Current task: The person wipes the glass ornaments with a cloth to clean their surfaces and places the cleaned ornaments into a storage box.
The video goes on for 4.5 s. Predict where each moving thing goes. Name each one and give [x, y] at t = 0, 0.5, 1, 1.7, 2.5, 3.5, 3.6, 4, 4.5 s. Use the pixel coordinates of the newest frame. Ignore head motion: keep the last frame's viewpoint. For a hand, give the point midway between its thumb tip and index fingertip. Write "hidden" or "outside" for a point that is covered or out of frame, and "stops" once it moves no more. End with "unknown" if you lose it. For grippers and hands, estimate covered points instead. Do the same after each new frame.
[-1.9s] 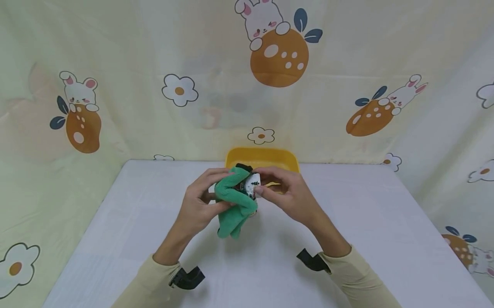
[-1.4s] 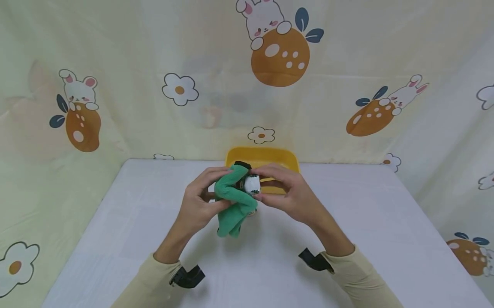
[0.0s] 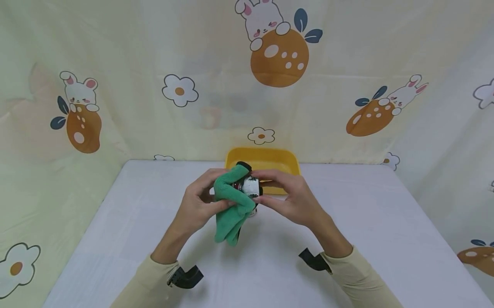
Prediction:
right hand: [263, 190] [264, 186] [263, 189] [262, 192] [260, 183] stops

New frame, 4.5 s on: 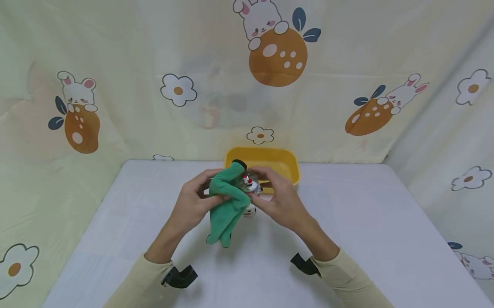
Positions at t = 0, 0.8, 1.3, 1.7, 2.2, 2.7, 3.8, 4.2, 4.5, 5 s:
green cloth with black trim: [228, 202] [207, 203] [194, 204] [184, 206] [172, 207] [162, 209] [187, 204] [201, 203] [210, 203] [225, 202]
snow globe with red figure: [251, 184] [261, 175] [265, 167] [267, 168] [270, 170] stops
snow globe with green tree: [249, 209] [249, 209] [249, 209] [249, 209] [249, 209] [249, 209] [249, 209] [248, 206] [251, 208] [251, 199]
left hand: [238, 183] [218, 186] [205, 187] [195, 188] [183, 189] [174, 191] [199, 187] [213, 185] [222, 185] [237, 185]
right hand: [256, 182] [267, 173] [270, 163] [273, 165] [275, 167] [275, 168] [258, 198] [255, 203] [258, 203] [258, 196]

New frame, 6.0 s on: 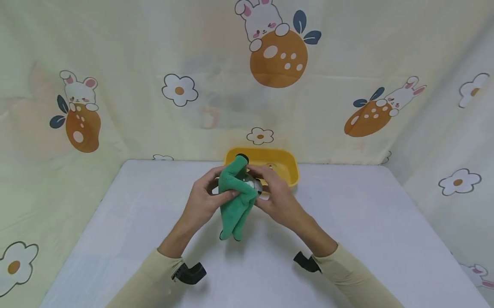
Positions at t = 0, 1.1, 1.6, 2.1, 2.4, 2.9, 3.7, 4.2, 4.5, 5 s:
snow globe with green tree: [252, 184] [247, 175] stops
right hand: [254, 184] [262, 177] [259, 178] [259, 178] [257, 176] [259, 173] [259, 176] [260, 184] [261, 184] [261, 177]

